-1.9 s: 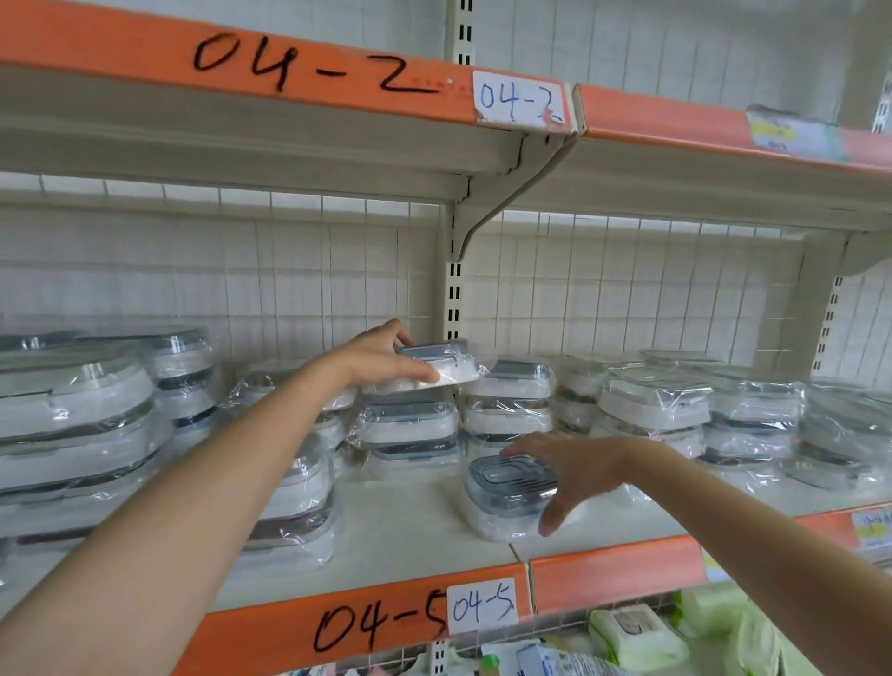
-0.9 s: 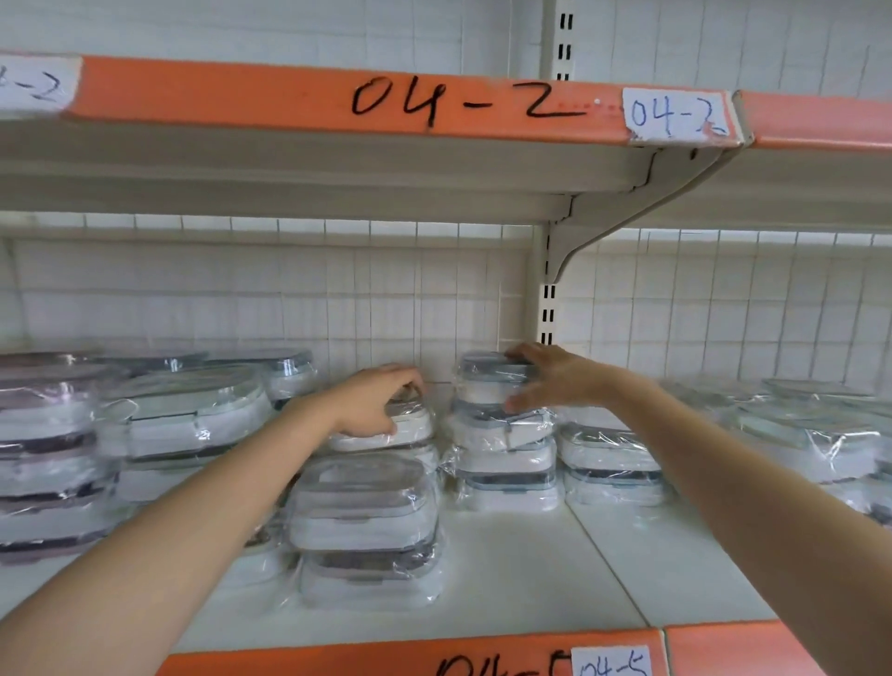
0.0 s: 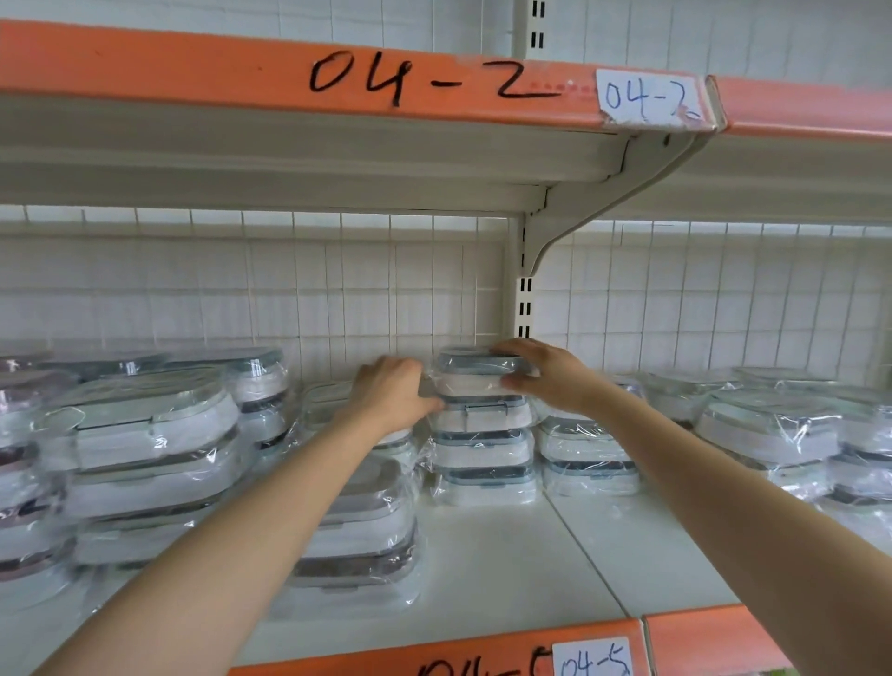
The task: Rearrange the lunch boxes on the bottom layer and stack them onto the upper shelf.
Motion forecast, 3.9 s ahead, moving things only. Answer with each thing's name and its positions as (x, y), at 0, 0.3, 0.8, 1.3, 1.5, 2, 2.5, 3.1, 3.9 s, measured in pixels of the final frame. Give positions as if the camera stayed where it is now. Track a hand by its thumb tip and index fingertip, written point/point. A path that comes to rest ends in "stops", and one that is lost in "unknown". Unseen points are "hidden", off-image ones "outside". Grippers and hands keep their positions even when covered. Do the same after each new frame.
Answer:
blue-lidded lunch box: (578, 404) (578, 404) (601, 409) (538, 514) (536, 526) (504, 533) (504, 545) stops
beige-lidded lunch box: (585, 442) (585, 442) (585, 442) (585, 442) (585, 442) (598, 439) (515, 415) (356, 381) (354, 384)
blue-lidded lunch box: (591, 478) (591, 478) (591, 478) (591, 478) (591, 478) (591, 478) (591, 478) (591, 478) (620, 505)
left hand: (445, 398)/(418, 385) (473, 382)/(458, 328) (487, 389)/(486, 339) (547, 533)/(526, 485) (547, 551)/(539, 493) (519, 550)/(510, 502) (513, 447)/(488, 367) (337, 369)/(356, 353) (517, 525)/(511, 491)
right hand: (495, 378)/(486, 345) (585, 403)/(574, 355) (619, 428)/(612, 368) (563, 500)/(548, 469) (589, 453)/(582, 398) (582, 468)/(584, 399) (535, 452)/(516, 355) (547, 375)/(546, 345) (591, 523)/(604, 464)

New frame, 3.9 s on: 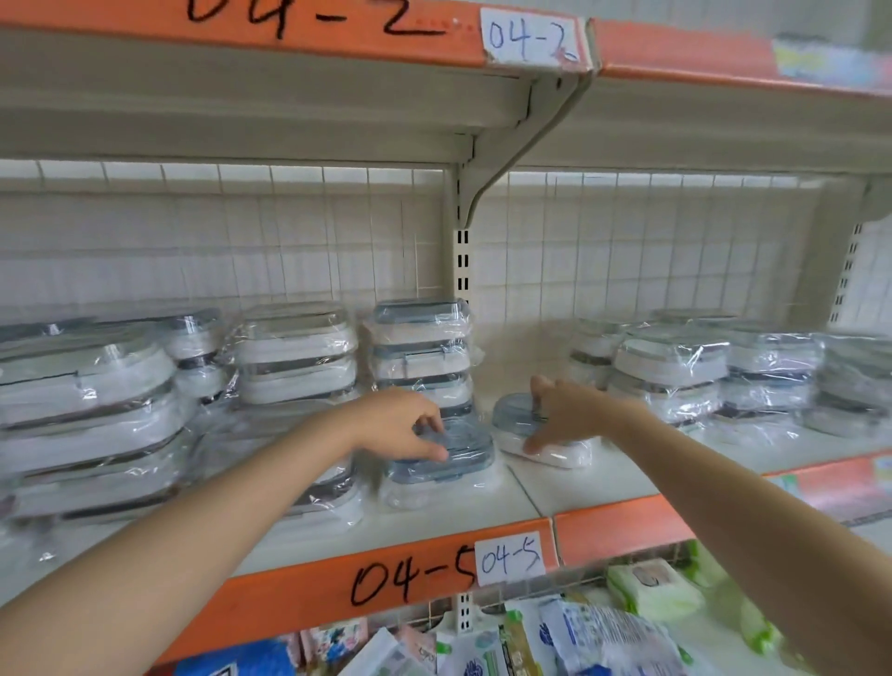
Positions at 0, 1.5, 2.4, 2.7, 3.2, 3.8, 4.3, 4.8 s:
blue-lidded lunch box: (541, 429) (437, 437) stops
green-lidded lunch box: (672, 357) (666, 359) (557, 444) (561, 453) (590, 365) (453, 393) (448, 384) (471, 396)
green-lidded lunch box: (672, 399) (672, 399) (650, 397) (651, 393) (655, 399) (546, 449) (544, 440) (545, 421)
left hand: (450, 453)/(448, 427) (516, 431)/(494, 376) (522, 431)/(496, 382) (584, 466)/(559, 409) (605, 399)/(578, 316) (476, 409)/(455, 346) (476, 416)/(460, 354) (498, 407)/(464, 349)
right hand: (521, 451)/(536, 400) (675, 387)/(674, 324) (627, 392)/(600, 350) (684, 425)/(659, 361) (642, 411)/(651, 360) (544, 464)/(535, 412) (562, 453)/(538, 406) (556, 426)/(540, 396)

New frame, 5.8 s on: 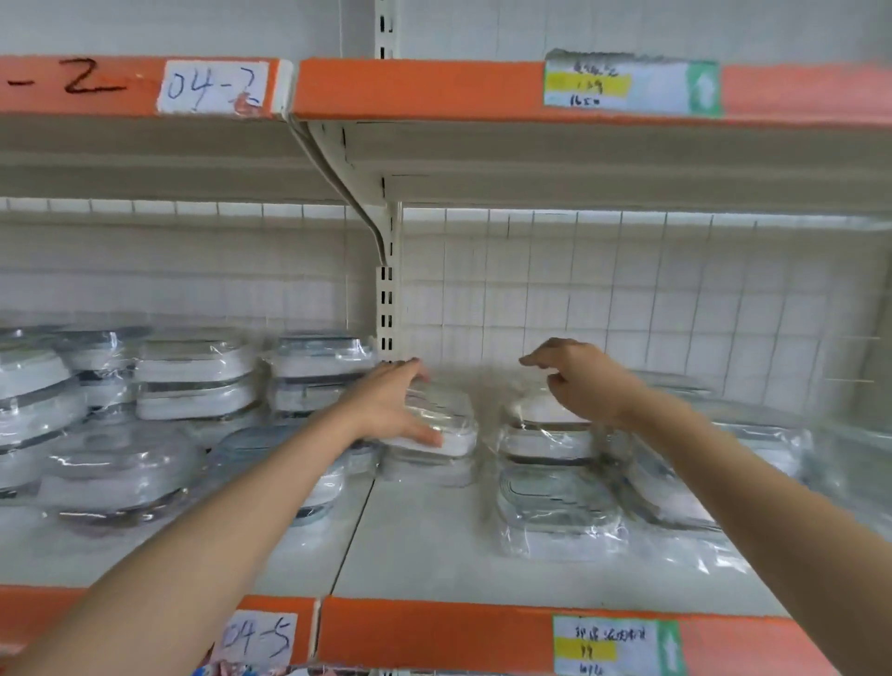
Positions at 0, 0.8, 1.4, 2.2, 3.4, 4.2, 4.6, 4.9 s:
green-lidded lunch box: (559, 513) (559, 513) (559, 512) (504, 371) (444, 359) stops
beige-lidded lunch box: (544, 401) (527, 387) (432, 459) (436, 401) stops
green-lidded lunch box: (548, 442) (548, 442) (548, 442) (548, 442) (463, 504) (411, 509) (406, 517) (406, 517)
pink-lidded lunch box: hidden hidden hidden (532, 473) hidden (525, 482) (528, 435) (344, 399)
left hand: (447, 441)/(433, 378) (450, 407)/(438, 359) (421, 486)/(429, 410) (401, 375)/(411, 345) (427, 385)/(431, 352) (406, 533)/(421, 480) (462, 489)/(458, 390) (324, 451)/(340, 346)
right hand: (555, 370)/(519, 353) (529, 399)/(531, 351) (547, 525)/(531, 444) (495, 395)/(509, 330) (465, 530)/(457, 463) (532, 518)/(532, 467) (528, 466)/(530, 387) (368, 425)/(385, 355)

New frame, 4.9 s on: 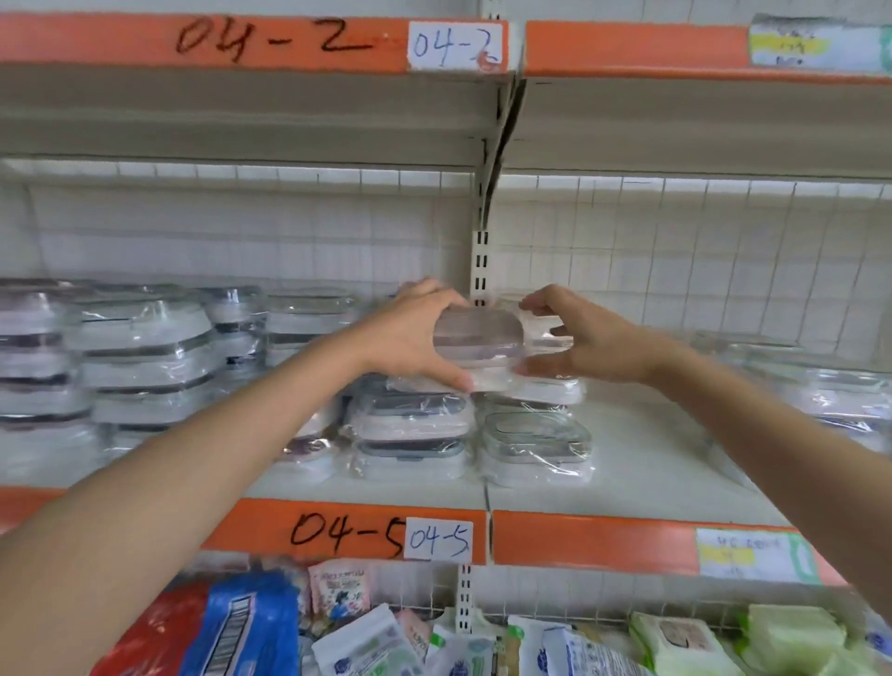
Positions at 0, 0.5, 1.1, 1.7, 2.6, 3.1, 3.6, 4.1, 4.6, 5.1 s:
pink-lidded lunch box: (481, 346) (290, 366) (269, 367) stops
green-lidded lunch box: (822, 383) (822, 383) (822, 383) (809, 382) (569, 397) (542, 419) stops
blue-lidded lunch box: (802, 431) (802, 431) (802, 431) (802, 431) (750, 392) (516, 340) (417, 367) stops
green-lidded lunch box: (802, 465) (802, 465) (802, 465) (802, 465) (802, 465) (802, 465) (802, 465) (802, 465) (749, 409) (578, 363)
left hand: (481, 387)/(474, 298) (270, 387)/(291, 334) (477, 373)/(481, 350) (793, 394)/(746, 337) (591, 422)/(575, 358) (401, 345)/(412, 342) (434, 343)/(439, 347) (737, 424)/(713, 393) (753, 433)/(718, 374) (589, 380)/(568, 326)
right hand: (514, 366)/(516, 307) (423, 368)/(412, 336) (570, 379)/(557, 353) (871, 412)/(803, 361) (732, 422)/(728, 359) (509, 364)/(519, 311) (472, 354)/(468, 321) (829, 416)/(780, 411) (771, 373)/(769, 317) (739, 352)/(742, 304)

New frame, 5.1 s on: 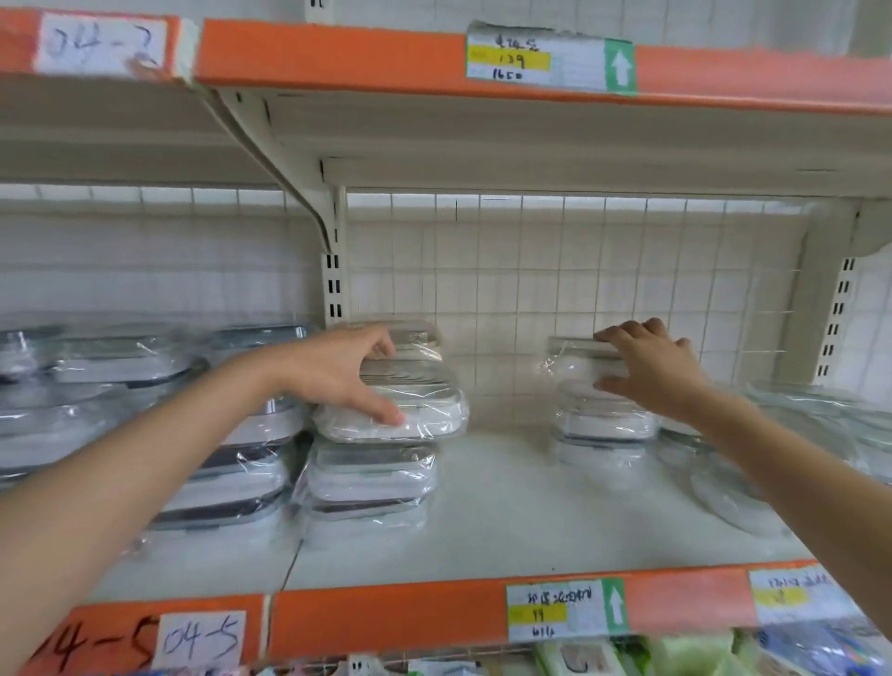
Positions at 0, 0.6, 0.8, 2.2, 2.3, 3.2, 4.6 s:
green-lidded lunch box: (392, 406) (363, 430) stops
green-lidded lunch box: (592, 362) (358, 376) (371, 374) stops
pink-lidded lunch box: (606, 415) (606, 415) (606, 415) (617, 352) (588, 329) (234, 296) outside
blue-lidded lunch box: (604, 457) (604, 457) (604, 457) (622, 491) (628, 466) (23, 352) (247, 367)
left hand: (407, 423)/(402, 359) (297, 340)/(291, 343) (385, 377)/(381, 377) (604, 527)/(598, 454) (610, 516)/(600, 432) outside/(6, 309) (185, 380)/(212, 328)
right hand: (590, 375)/(594, 325) (367, 377)/(361, 331) (464, 345)/(443, 319) (627, 388)/(644, 343) (598, 368)/(617, 317) (253, 324)/(263, 258) (366, 313)/(340, 298)

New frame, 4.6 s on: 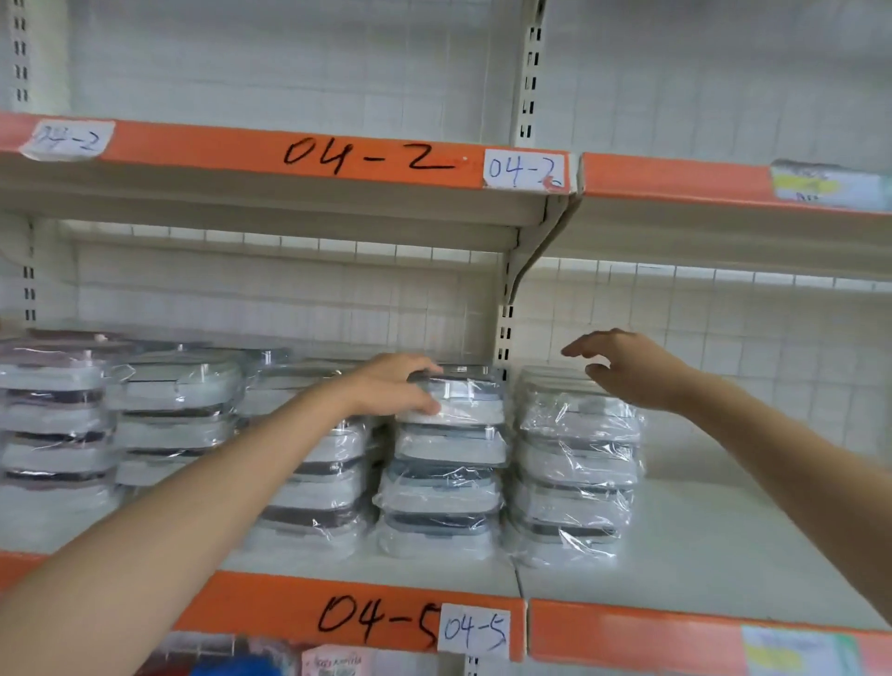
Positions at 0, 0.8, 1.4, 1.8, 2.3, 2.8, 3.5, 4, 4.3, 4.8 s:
blue-lidded lunch box: (452, 397) (469, 399) stops
small gray-lidded lunch box: hidden outside outside (784, 556) (760, 570) (753, 558) (741, 545) (670, 519) (657, 520) (657, 520)
small gray-lidded lunch box: outside outside outside outside (767, 521) (754, 511) (753, 508) (695, 478) (686, 484) (686, 484)
small gray-lidded lunch box: hidden (837, 477) (837, 477) (837, 477) (837, 477) (837, 477) (839, 481) (771, 479) (761, 485) (799, 421)
left hand: (446, 403)/(452, 362) (811, 499)/(795, 479) outside (777, 569)/(741, 505) (699, 489)/(688, 441) (742, 543)/(742, 474) (777, 559)/(750, 468) (744, 532)/(704, 449) (836, 518)/(742, 443) (889, 462)/(840, 393)
right hand: (590, 361)/(558, 347) outside outside outside (793, 543)/(762, 480) (849, 563)/(817, 504) outside/(871, 456) (835, 497)/(818, 457) (843, 507)/(816, 460) (853, 536)/(814, 474)

